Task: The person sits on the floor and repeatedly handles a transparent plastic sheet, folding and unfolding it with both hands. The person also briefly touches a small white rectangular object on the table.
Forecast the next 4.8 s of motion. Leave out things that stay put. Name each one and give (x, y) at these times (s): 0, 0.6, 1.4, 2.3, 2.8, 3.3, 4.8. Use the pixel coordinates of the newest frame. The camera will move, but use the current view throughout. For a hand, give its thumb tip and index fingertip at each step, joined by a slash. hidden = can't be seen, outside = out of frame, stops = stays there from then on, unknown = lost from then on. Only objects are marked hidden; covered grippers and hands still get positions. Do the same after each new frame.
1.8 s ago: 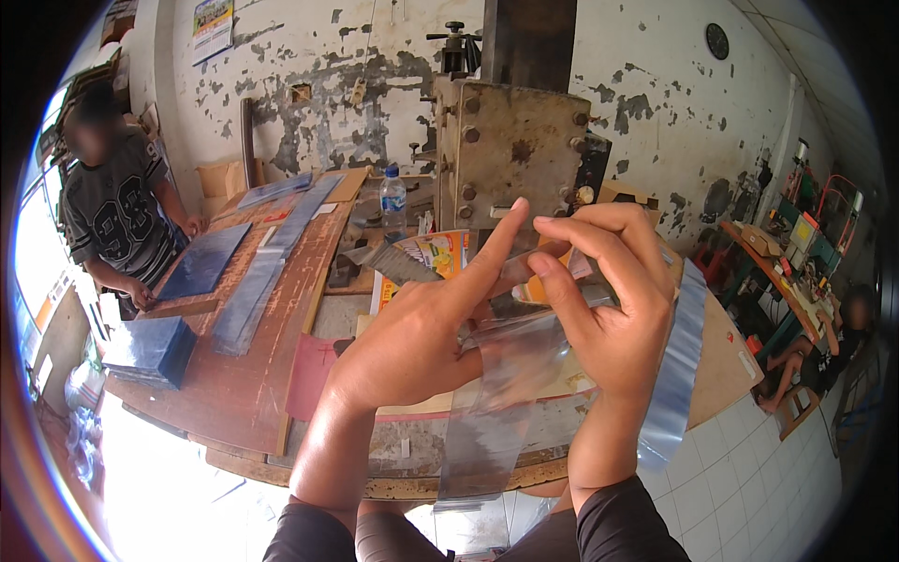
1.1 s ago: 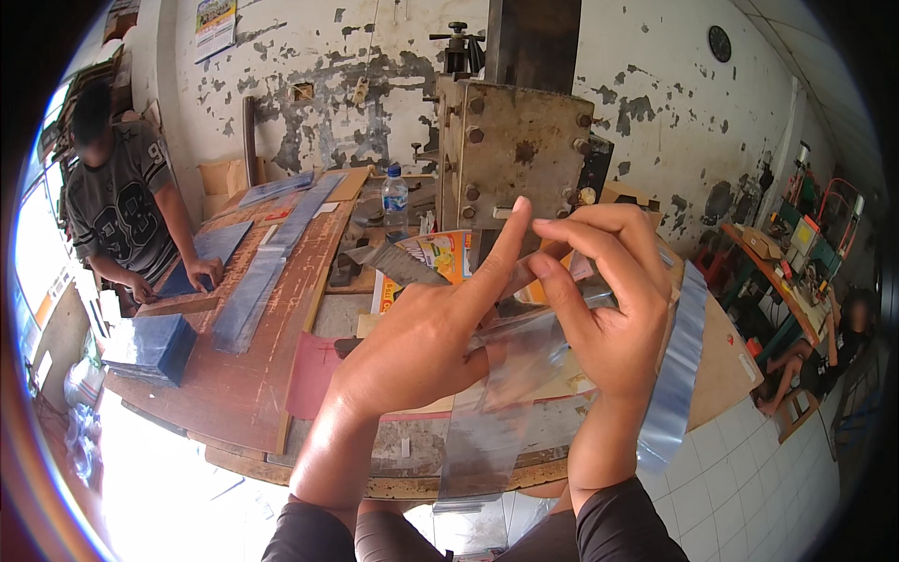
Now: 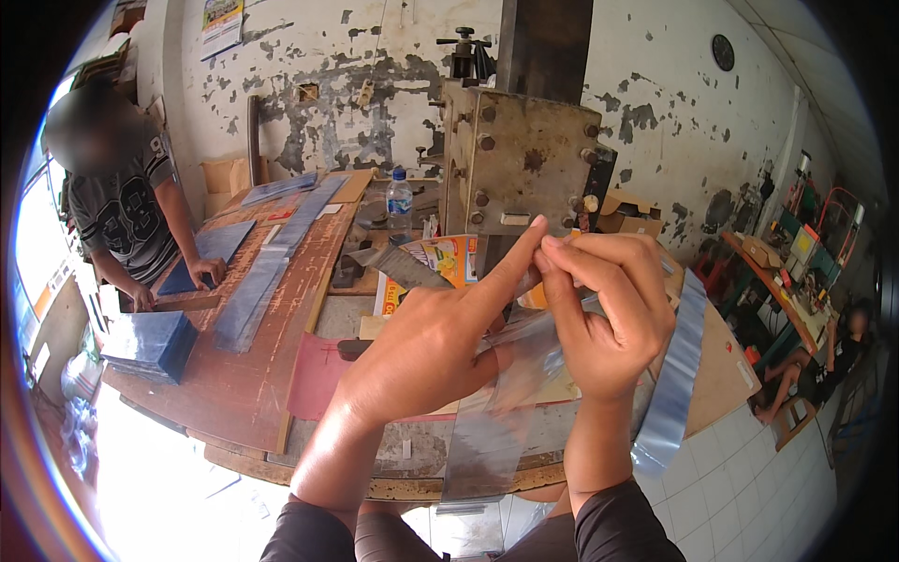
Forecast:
long transparent plastic sheet: (499, 403) (496, 403) (495, 399) (484, 387) (492, 365) (503, 396) (515, 463)
left hand: (500, 356)/(530, 219) (491, 351)/(538, 228) (496, 348)/(535, 230) (481, 325)/(487, 172) (472, 309)/(445, 145) (486, 345)/(462, 143) (460, 496)/(450, 473)
right hand: (547, 258)/(556, 248) (550, 266)/(559, 257) (548, 278)/(559, 272) (518, 412)/(531, 397) (569, 321)/(552, 251) (538, 372)/(543, 309) (558, 414)/(548, 413)

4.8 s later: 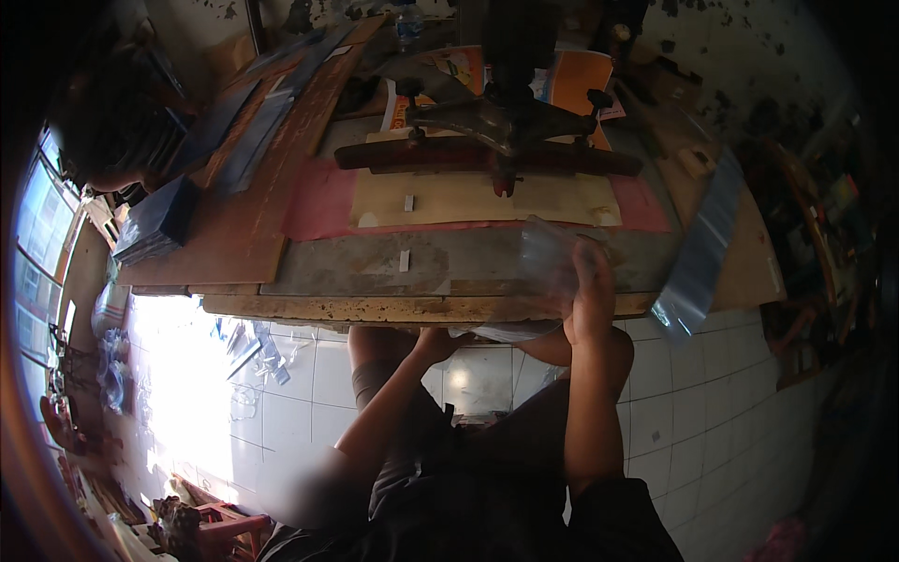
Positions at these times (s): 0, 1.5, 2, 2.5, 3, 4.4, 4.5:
long transparent plastic sheet: (531, 302) (526, 320) (524, 322) (522, 325) (519, 326) (513, 315) (511, 316)
left hand: (472, 339)/(464, 314) (490, 377)/(487, 358) (484, 371)/(478, 356) (494, 386)/(496, 370) (484, 391)/(482, 346) (485, 374)/(470, 319) (482, 370)/(474, 324)
right hand: (582, 239)/(570, 238) (579, 257)/(569, 237) (577, 259)/(570, 237) (581, 257)/(574, 238) (572, 252)/(586, 225) (515, 366)/(509, 341) (512, 366)/(506, 341)

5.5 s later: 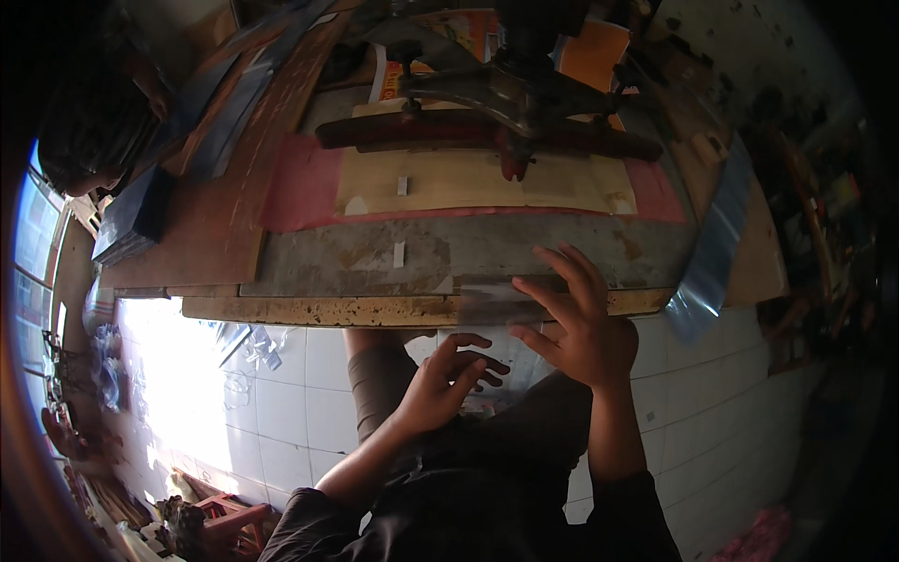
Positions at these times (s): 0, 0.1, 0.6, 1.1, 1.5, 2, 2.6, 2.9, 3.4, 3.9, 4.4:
long transparent plastic sheet: (503, 334) (506, 332) (502, 317) (509, 302) (518, 306) (511, 306) (517, 331) (509, 323) (511, 315) stops
left hand: (483, 364)/(483, 346) (483, 365)/(483, 347) (475, 356)/(469, 352) (468, 345)/(455, 310) (466, 331)/(460, 286) (464, 324)/(449, 280) (466, 342)/(468, 319) (475, 343)/(475, 319) (472, 354)/(477, 338) (469, 351)/(477, 343) (475, 349)/(484, 334)
right hand: (518, 326)/(527, 280) (519, 315)/(521, 268) (531, 282)/(537, 253) (557, 267)/(562, 234) (570, 280)/(557, 241) (533, 333)/(546, 260) (540, 310)/(544, 256) (547, 278)/(555, 239) (547, 273)/(564, 234) (539, 289)/(541, 263) (553, 293)/(541, 269)

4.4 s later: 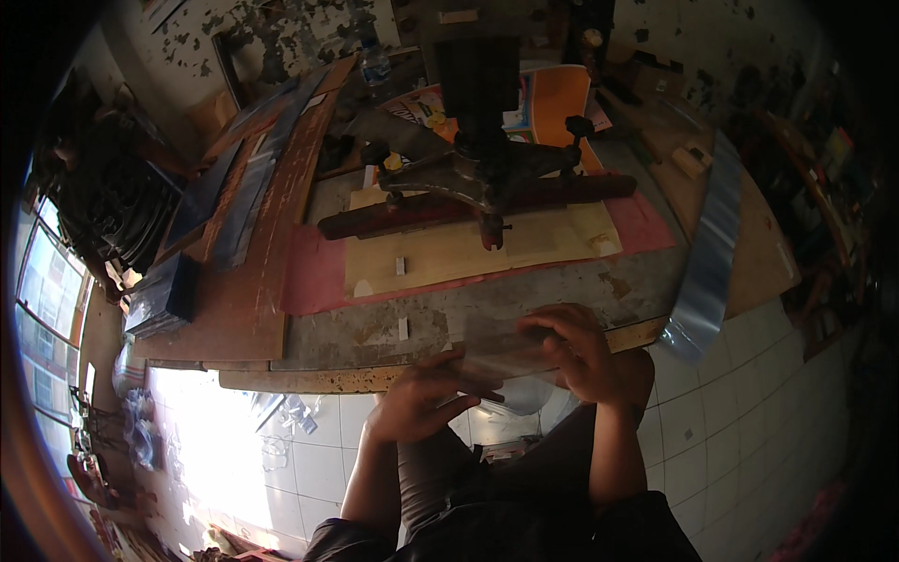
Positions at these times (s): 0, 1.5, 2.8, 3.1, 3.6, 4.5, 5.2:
long transparent plastic sheet: (506, 365) (483, 427) (502, 369) (497, 374) (503, 365) (502, 379) (495, 378)
left hand: (478, 402)/(484, 389) (472, 387)/(472, 339) (472, 390)/(481, 350) (461, 381)/(450, 327) (464, 397)/(464, 367) (469, 405)/(469, 365) (468, 395)/(458, 348)
right hand: (539, 345)/(528, 324) (502, 479)/(483, 433) (539, 344)/(547, 306) (506, 453)/(521, 370) (554, 328)/(569, 308) (532, 351)/(514, 344) (520, 386)/(511, 343)

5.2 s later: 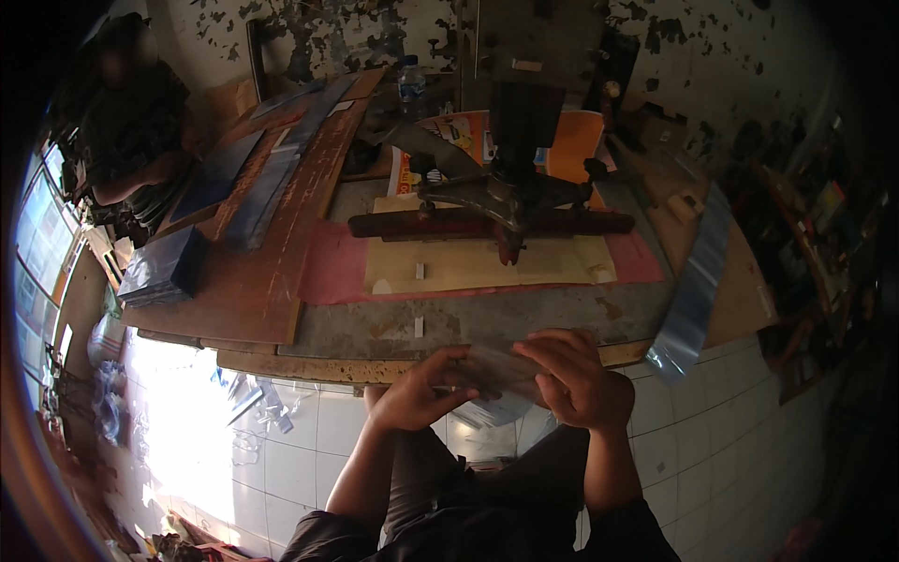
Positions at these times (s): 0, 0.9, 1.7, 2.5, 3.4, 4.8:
long transparent plastic sheet: (501, 379) (513, 385) (523, 386) (531, 378) (522, 379) (515, 389)
left hand: (473, 395)/(466, 352) (491, 401)/(477, 352) (499, 398)/(480, 343) (501, 413)/(490, 353) (495, 415)/(485, 361) (489, 405)/(473, 356)
right hand: (525, 387)/(523, 345) (527, 393)/(530, 347) (559, 362)/(566, 348) (579, 320)/(585, 303) (544, 342)/(544, 324) (563, 443)/(551, 409)

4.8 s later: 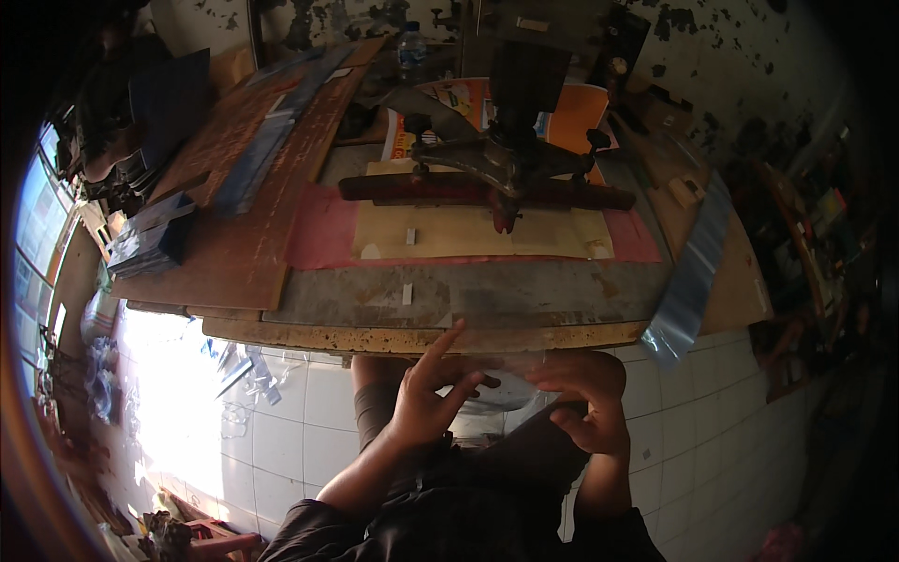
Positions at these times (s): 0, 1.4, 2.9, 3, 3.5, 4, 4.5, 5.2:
long transparent plastic sheet: (503, 362) (519, 385) (489, 365) (478, 343) (467, 352) (459, 348) (458, 351) (453, 360)
left hand: (476, 379)/(461, 327) (492, 414)/(483, 354) (487, 405)/(472, 389) (473, 387)/(459, 379) (467, 378)/(459, 365) (457, 414)/(451, 397) (455, 378)/(450, 378) (450, 393)/(450, 381)
right hand: (552, 422)/(541, 385) (577, 376)/(542, 353) (514, 291)/(519, 281) (479, 260)/(491, 244) (446, 300)/(449, 254) (447, 293)/(456, 246) (446, 273)/(456, 229) (445, 283)/(452, 244)

